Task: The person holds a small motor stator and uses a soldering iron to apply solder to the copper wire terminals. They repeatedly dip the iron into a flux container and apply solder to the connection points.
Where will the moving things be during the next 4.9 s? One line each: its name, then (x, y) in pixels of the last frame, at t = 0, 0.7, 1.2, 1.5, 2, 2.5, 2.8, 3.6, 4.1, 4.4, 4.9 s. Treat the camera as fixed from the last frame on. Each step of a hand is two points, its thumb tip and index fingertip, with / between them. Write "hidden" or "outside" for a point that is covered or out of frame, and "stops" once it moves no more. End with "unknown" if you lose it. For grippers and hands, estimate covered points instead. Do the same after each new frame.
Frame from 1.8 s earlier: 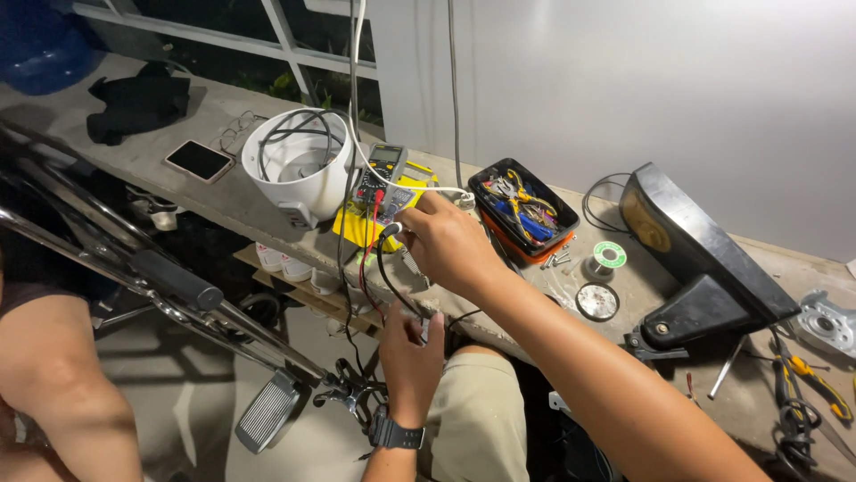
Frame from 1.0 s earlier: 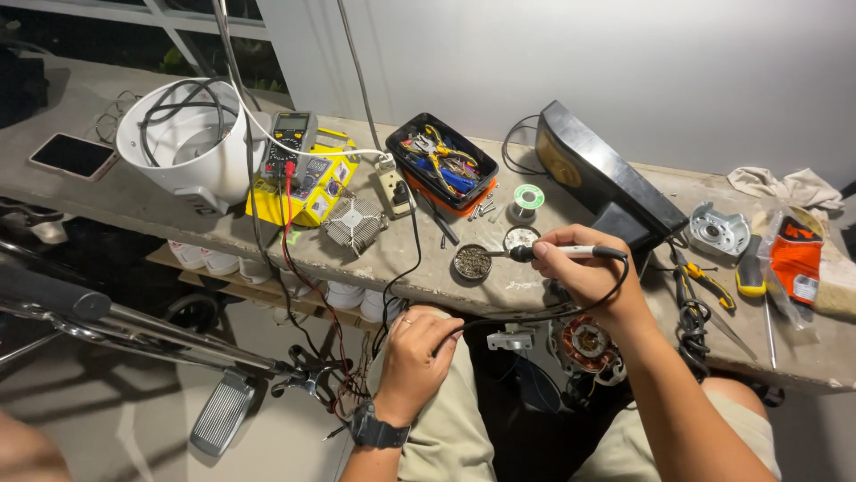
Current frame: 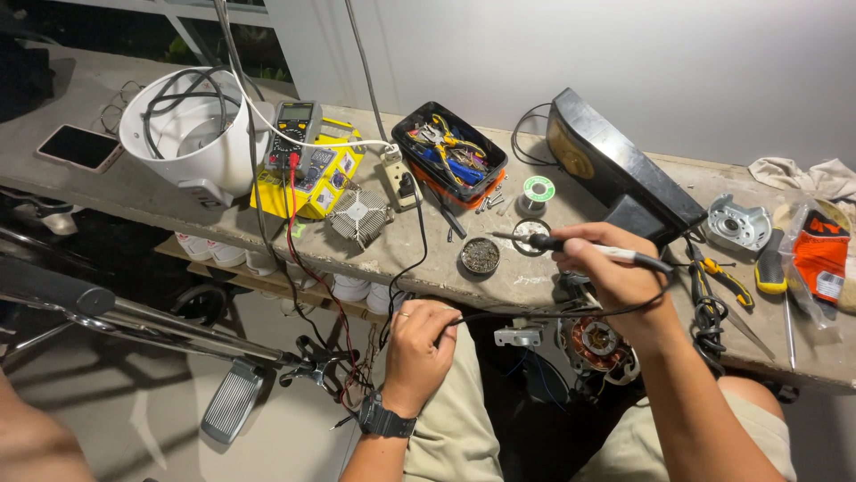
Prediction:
white and black soldering iron: (578, 248) (637, 260) (662, 271) (662, 278) (651, 275) (597, 288) (598, 294) (590, 294) (602, 291) (611, 291) (602, 293)
solder wire spool with green label: (536, 194) (536, 194) (536, 194) (523, 175) (524, 162) (534, 269) (538, 275) (526, 280) (544, 287) (526, 293) (522, 300)
left hand: (446, 325)/(460, 317) (460, 305)/(467, 302) (486, 209)/(499, 194) (503, 193)/(516, 168) (515, 176)/(523, 133) (533, 295)/(513, 267) (550, 310)/(513, 259) (493, 271)/(529, 281) (524, 289)/(549, 287) (513, 304)/(542, 288) (512, 292)/(534, 286)
right hand: (568, 246)/(556, 234) (624, 248)/(625, 232) (650, 258)/(656, 254) (654, 279)/(666, 269) (636, 274)/(646, 246) (557, 298)/(577, 272) (555, 301)/(581, 278) (555, 300)/(573, 284) (561, 296)/(582, 277) (568, 298)/(592, 277) (561, 301)/(579, 283)

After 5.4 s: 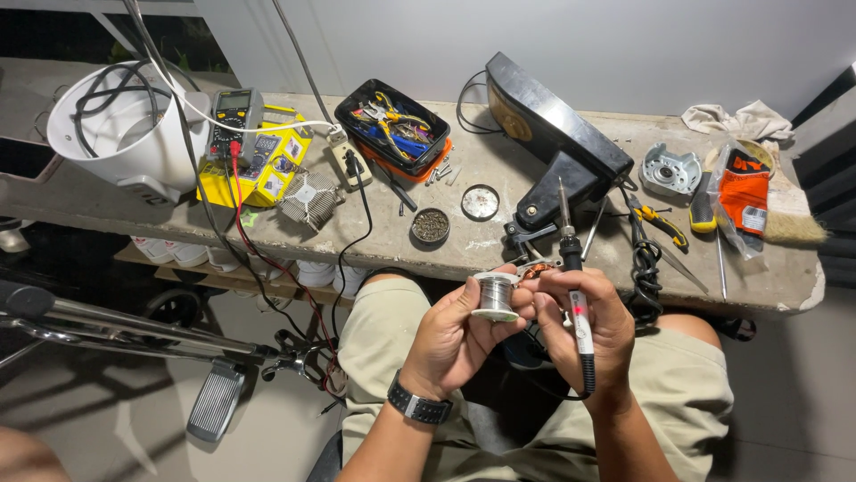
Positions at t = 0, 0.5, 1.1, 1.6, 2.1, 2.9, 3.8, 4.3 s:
white and black soldering iron: (576, 288) (569, 291) (544, 307) (535, 310) (570, 299) (574, 297) (578, 291) (567, 298)
solder wire spool with green label: (495, 296) (490, 295) (489, 293) (499, 299) (494, 299) (508, 301) (505, 289) (513, 288)
left hand: (473, 276)/(515, 271) (474, 282)/(501, 265) (478, 291)/(489, 262) (492, 295)/(500, 263) (469, 278)/(505, 268) (489, 290)/(507, 262) (522, 314)/(488, 278) (515, 315)/(510, 291)
right hand: (539, 297)/(555, 280) (533, 305)/(549, 285) (502, 323)/(521, 305) (507, 329)/(519, 315) (525, 314)/(553, 300) (534, 306)/(556, 292) (539, 301)/(561, 286) (529, 305)/(544, 291)

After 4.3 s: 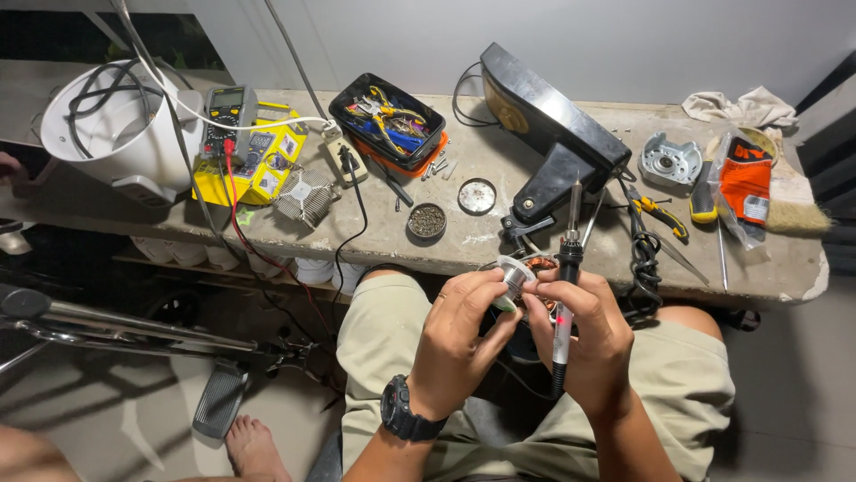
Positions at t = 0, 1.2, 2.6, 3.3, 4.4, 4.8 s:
white and black soldering iron: (566, 292) (598, 283) (524, 299) (520, 294) (498, 275) (488, 261)
solder wire spool with green label: (511, 283) (459, 268) (383, 256) (396, 235) (384, 211) (383, 213)
left hand: (513, 310)/(507, 286) (478, 273)/(465, 256) (367, 247)/(367, 257) (389, 236)/(393, 219) (397, 218)/(378, 190) (406, 216)/(381, 194)
right hand: (527, 299)/(542, 286) (557, 298)/(586, 276) (491, 327)/(505, 305) (488, 314)/(499, 295) (472, 287)/(477, 279) (465, 267)/(467, 254)

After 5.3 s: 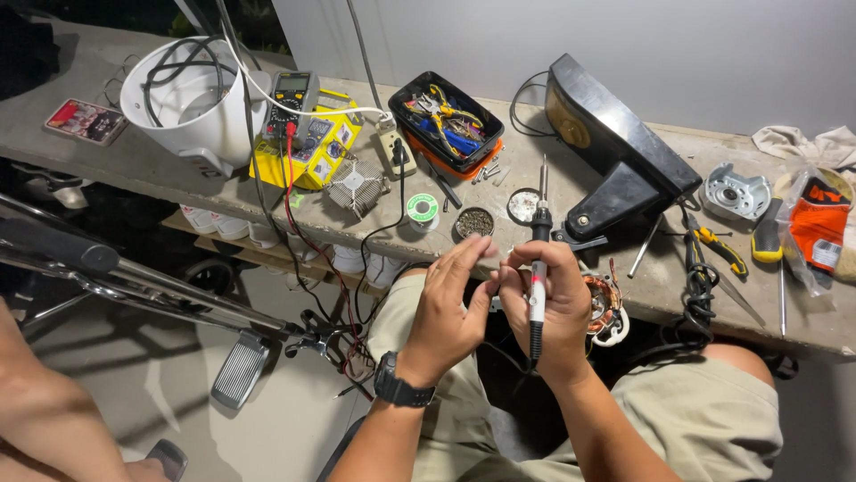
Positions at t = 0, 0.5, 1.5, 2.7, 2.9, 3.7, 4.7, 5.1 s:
white and black soldering iron: (539, 261) (569, 247) (531, 240) (520, 262) (553, 270) (621, 315) (581, 298) (579, 298)
left hand: (491, 280)/(490, 240) (448, 251)/(449, 250) (444, 240)/(448, 238) (457, 243)/(461, 246) (447, 238)/(447, 240) (463, 248)/(458, 257) (460, 244)/(462, 255) (464, 245)/(466, 255)
right hand: (506, 268)/(518, 249) (548, 240)/(550, 227) (516, 234)/(511, 226) (512, 263)/(500, 254) (541, 264)/(534, 242) (612, 311)/(616, 289) (566, 295)/(566, 277) (563, 291)/(564, 276)

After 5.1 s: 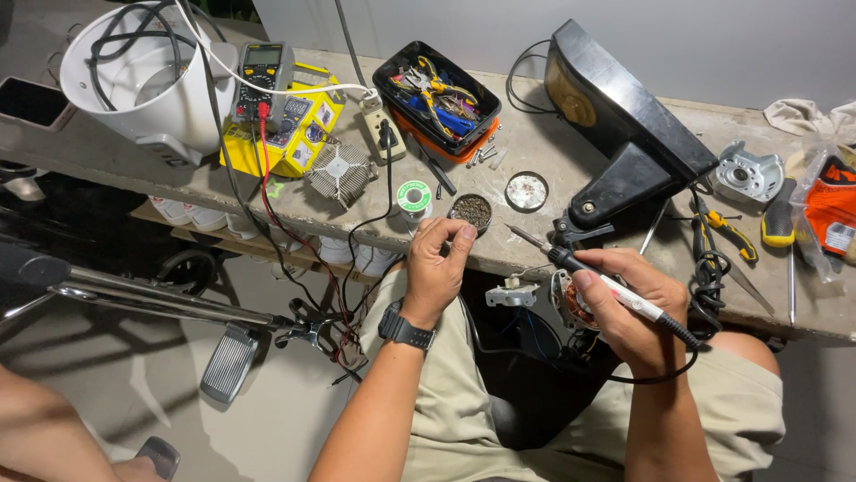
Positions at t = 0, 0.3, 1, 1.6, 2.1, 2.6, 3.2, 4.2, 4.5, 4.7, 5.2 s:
white and black soldering iron: (598, 280) (597, 281) (601, 283) (601, 283) (601, 281) (601, 280) (590, 264) (527, 235) (535, 234) (585, 254) (591, 284)
left hand: (471, 225)/(473, 236) (471, 227)/(474, 237) (476, 227)/(479, 239) (477, 227)/(479, 239) (477, 227)/(479, 239) (476, 226)/(478, 237) (445, 217)/(452, 227) (436, 215)/(438, 212) (440, 217)/(442, 219) (453, 219)/(453, 222) (467, 224)/(465, 229)
right hand: (580, 273)/(580, 257) (579, 272)/(578, 256) (581, 274)/(580, 255) (583, 274)/(581, 256) (583, 275)/(581, 256) (582, 274)/(580, 255) (569, 266)/(574, 236) (503, 236)/(502, 219) (513, 234)/(512, 213) (562, 258)/(560, 236) (571, 278)/(574, 260)

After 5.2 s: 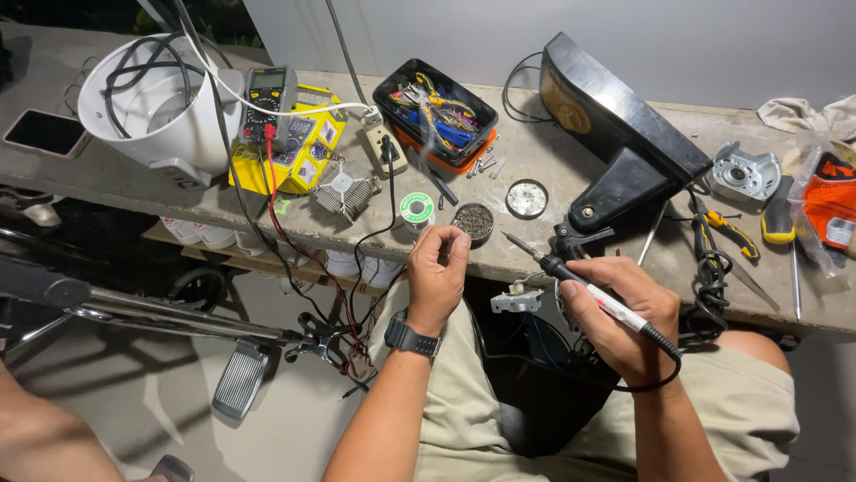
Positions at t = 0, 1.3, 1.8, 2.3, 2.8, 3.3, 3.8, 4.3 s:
white and black soldering iron: (588, 289) (587, 289) (587, 289) (640, 284) (711, 309) (801, 361) (740, 373) (694, 326)
left hand: (465, 234)/(463, 238) (469, 235)/(468, 240) (467, 235)/(467, 240) (462, 238)/(463, 241) (459, 232)/(462, 236) (490, 237)/(489, 238) (491, 228)/(489, 228) (461, 201)/(460, 204)
right hand: (569, 283)/(571, 265) (566, 281)/(567, 259) (564, 279)/(567, 258) (636, 275)/(625, 267) (721, 312)/(704, 283) (792, 358)/(796, 329) (707, 355)/(730, 341) (654, 304)/(675, 290)

